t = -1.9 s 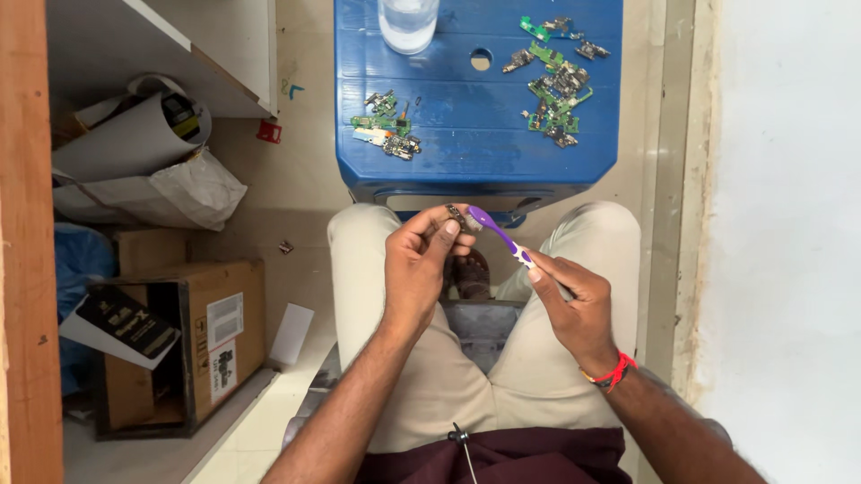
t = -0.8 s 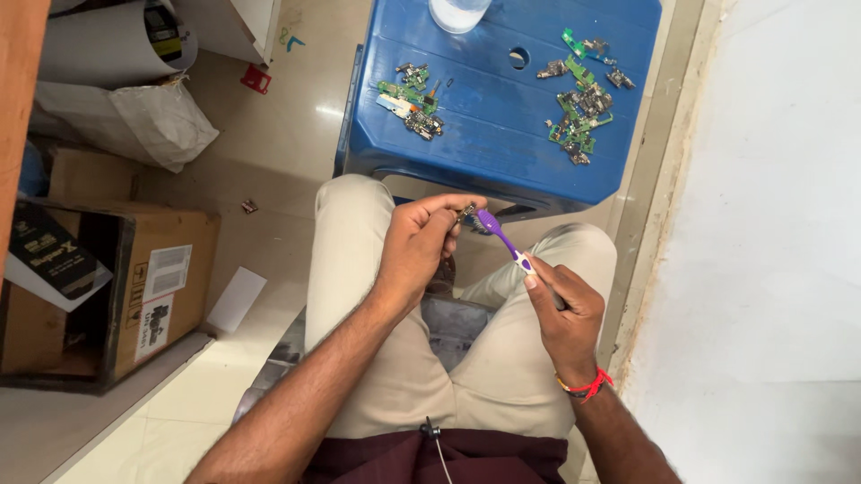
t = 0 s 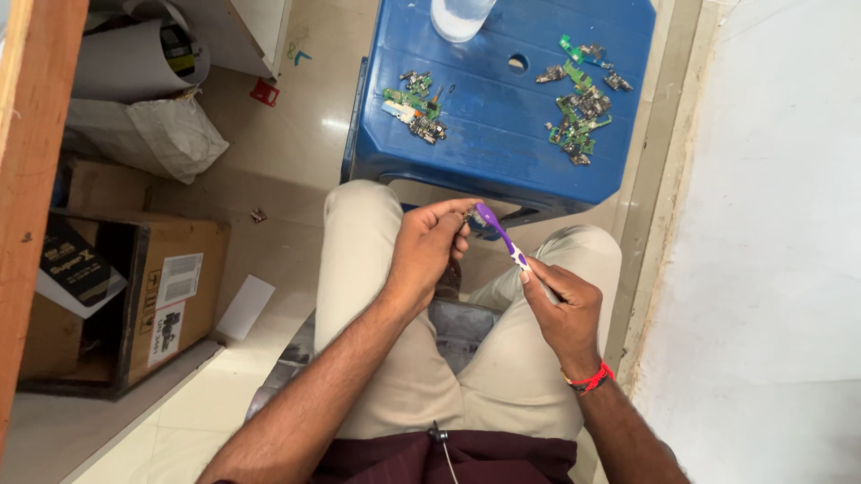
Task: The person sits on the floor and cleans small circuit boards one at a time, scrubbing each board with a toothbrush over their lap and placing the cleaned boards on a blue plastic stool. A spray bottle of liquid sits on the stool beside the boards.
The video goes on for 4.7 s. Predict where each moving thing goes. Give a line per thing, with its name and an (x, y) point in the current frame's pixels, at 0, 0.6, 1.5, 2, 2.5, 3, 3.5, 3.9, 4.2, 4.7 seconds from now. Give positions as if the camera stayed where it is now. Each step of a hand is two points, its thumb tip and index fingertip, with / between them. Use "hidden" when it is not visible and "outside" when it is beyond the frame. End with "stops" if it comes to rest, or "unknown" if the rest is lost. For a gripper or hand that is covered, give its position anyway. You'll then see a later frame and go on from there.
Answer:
purple and white toothbrush: (515, 253) (529, 248) (516, 255) (523, 249) (513, 257) (499, 258) (488, 257) (497, 265) (513, 258) (532, 267)
small dark circuit board: (471, 215) (474, 210) (476, 218) (477, 207) (484, 210) (463, 209) (458, 219) (446, 213) (445, 226) (496, 277)
left hand: (458, 215)/(481, 204) (463, 214)/(484, 201) (464, 216)/(484, 208) (470, 214)/(478, 201) (474, 223)/(479, 214) (464, 225)/(477, 195) (434, 200)/(475, 200) (419, 187)/(445, 202) (431, 204)/(459, 205) (489, 254)/(534, 251)
right hand: (523, 276)/(525, 257) (537, 267)/(542, 241) (525, 277)/(524, 254) (538, 271)/(538, 246) (526, 287)/(523, 249) (505, 287)/(508, 250) (497, 286)/(498, 248) (508, 294)/(510, 259) (519, 291)/(523, 253) (509, 290)/(510, 276)

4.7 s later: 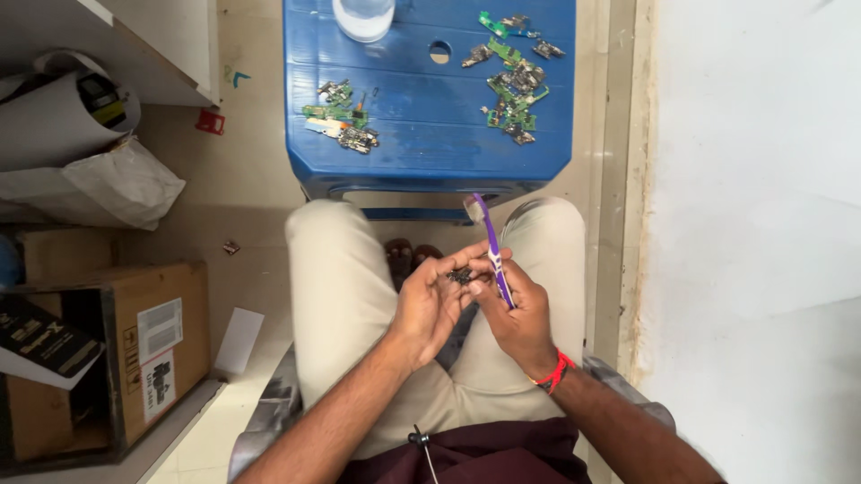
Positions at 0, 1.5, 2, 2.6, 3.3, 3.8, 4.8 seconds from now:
purple and white toothbrush: (495, 258) (443, 284) (426, 283) (410, 288) (434, 288) (425, 289) (438, 290)
small dark circuit board: (460, 276) (391, 257) (385, 264) (367, 265) (369, 249) (367, 247) (384, 246)
left hand: (447, 254)/(494, 241) (328, 215)/(427, 194) (332, 217)/(404, 239) (309, 217)/(377, 251) (305, 204)/(392, 220) (319, 202)/(382, 229) (382, 221)/(394, 208)
right hand: (475, 285)/(475, 271) (458, 307)/(449, 274) (454, 308)/(428, 280) (451, 316)/(419, 287) (462, 317)/(438, 285) (446, 319)/(425, 288) (463, 315)/(450, 284)

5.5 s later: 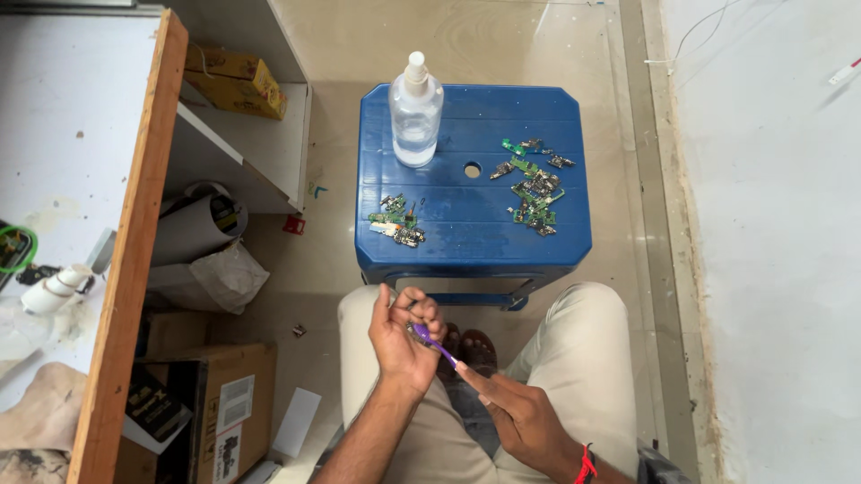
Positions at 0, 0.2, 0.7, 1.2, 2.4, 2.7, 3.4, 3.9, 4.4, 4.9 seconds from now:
purple and white toothbrush: (455, 362) (453, 357) (458, 358) (459, 359) (464, 356) (462, 353) (471, 348) (460, 350) (423, 343) (404, 359)
small dark circuit board: (414, 331) (411, 328) (403, 321) hidden (418, 325) (425, 328) (432, 330) hidden hidden hidden
left hand: (381, 285)/(415, 298) (389, 284)/(424, 304) (390, 284)/(412, 305) (403, 294)/(420, 321) (376, 296)/(428, 291) (370, 292)/(422, 281) (377, 296)/(430, 284) (403, 285)/(420, 308) (367, 261)/(394, 285) (357, 262)/(387, 290)
right hand: (492, 400)/(464, 363) (491, 394)/(462, 358) (502, 393)/(470, 357) (502, 387)/(469, 353) (502, 385)/(473, 351) (501, 387)/(470, 350) (499, 378)/(479, 344) (492, 378)/(481, 336) outside outside

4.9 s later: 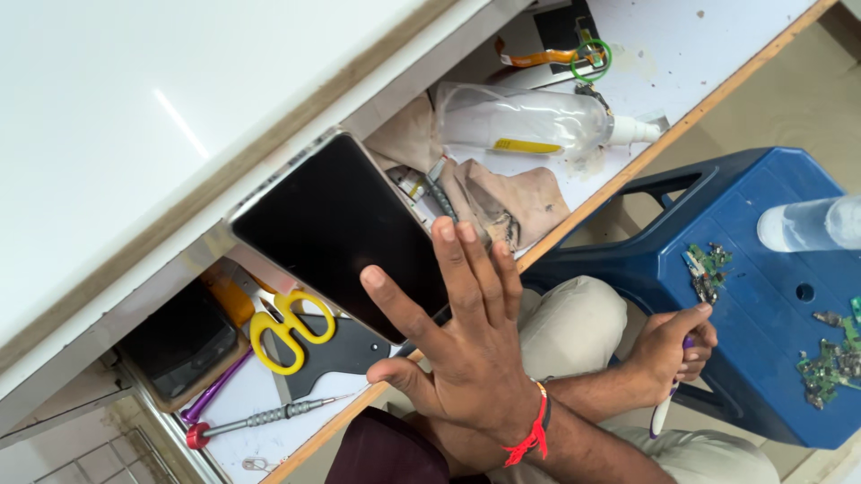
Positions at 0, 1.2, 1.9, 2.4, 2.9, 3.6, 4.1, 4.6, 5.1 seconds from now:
purple and white toothbrush: (670, 390) (667, 391) (668, 390) (677, 386) (695, 396) (665, 409) (651, 406) (648, 396) (665, 403)
left hand: (714, 289)/(720, 334) (700, 297)/(711, 340) (695, 298)/(706, 342) (711, 298)/(688, 336) (674, 285)/(691, 334) (649, 287)/(700, 339) (650, 292)/(707, 347) (643, 279)/(682, 334) (657, 299)/(681, 353)
right hand: (371, 374)/(374, 277) outside/(558, 483) (475, 470)/(460, 461) (478, 473)/(519, 473) (698, 419)/(717, 423) (678, 447)/(669, 417) (658, 442)/(663, 408) (655, 433)/(661, 396) (666, 439)/(683, 404)

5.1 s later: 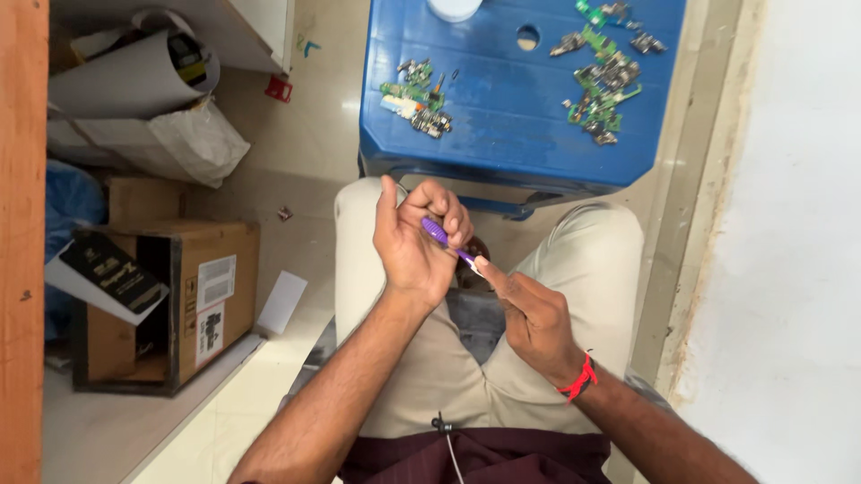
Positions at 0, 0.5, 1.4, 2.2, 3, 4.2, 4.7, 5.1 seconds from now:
purple and white toothbrush: (474, 262) (468, 261) (471, 264) (480, 262) (492, 260) (502, 260) (500, 257) (544, 223)
small dark circuit board: (433, 231) (419, 228) (422, 229) (421, 226) (437, 234) hidden hidden (542, 248)
left hand: (382, 179)/(436, 215) (361, 174)/(425, 193) (361, 185)/(432, 196) (356, 181)/(432, 193) (361, 183)/(445, 189) (466, 237)/(533, 234) (473, 246)/(537, 231) (529, 255)/(541, 238)
right hand: (502, 288)/(480, 256) (500, 287)/(474, 256) (505, 289)/(480, 259) (508, 280)/(489, 252) (516, 282)/(499, 251) (503, 291)/(513, 276) (495, 297)/(513, 275) (540, 259)/(534, 257)

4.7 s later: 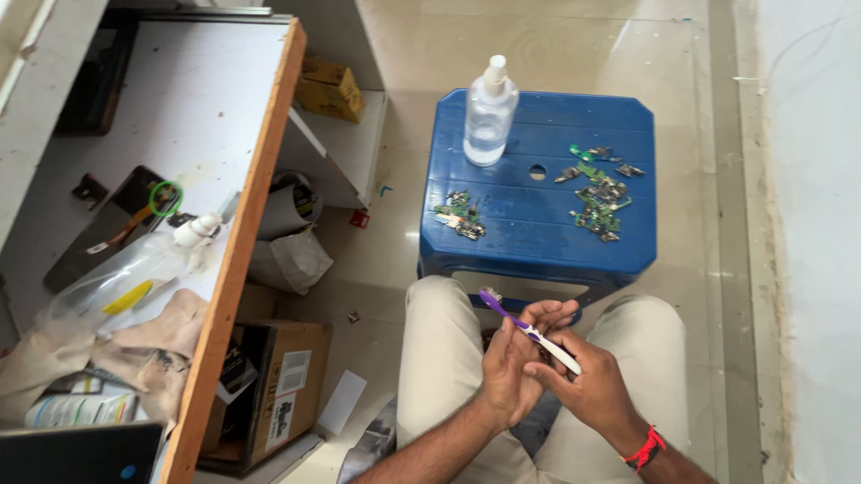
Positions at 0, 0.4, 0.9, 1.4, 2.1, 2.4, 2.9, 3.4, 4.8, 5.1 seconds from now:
purple and white toothbrush: (530, 332) (566, 305) (558, 304) (562, 304) (518, 344) (523, 339) (523, 338) (532, 338) (552, 331) (546, 329)
small dark circuit board: hidden (565, 324) (558, 322) (547, 324) (486, 303) (486, 299) (472, 290) (484, 302) (487, 301) (528, 329)
left hand: (502, 314)/(555, 305) (554, 328)/(563, 315) (551, 330)/(550, 315) (540, 320)/(549, 308) (455, 277)/(494, 289) (446, 268)/(505, 266) (435, 262)/(500, 251) (441, 267)/(514, 263) (433, 271)/(501, 262) (480, 290)/(553, 288)
right hand: (528, 367)/(544, 349) (565, 334)/(562, 335) (555, 333)/(554, 333) (561, 333)/(555, 325) (542, 351)/(538, 378) (543, 345)/(542, 370) (542, 343)/(540, 370) (547, 344)/(544, 371) (562, 343)/(552, 362) (534, 358)/(546, 345)

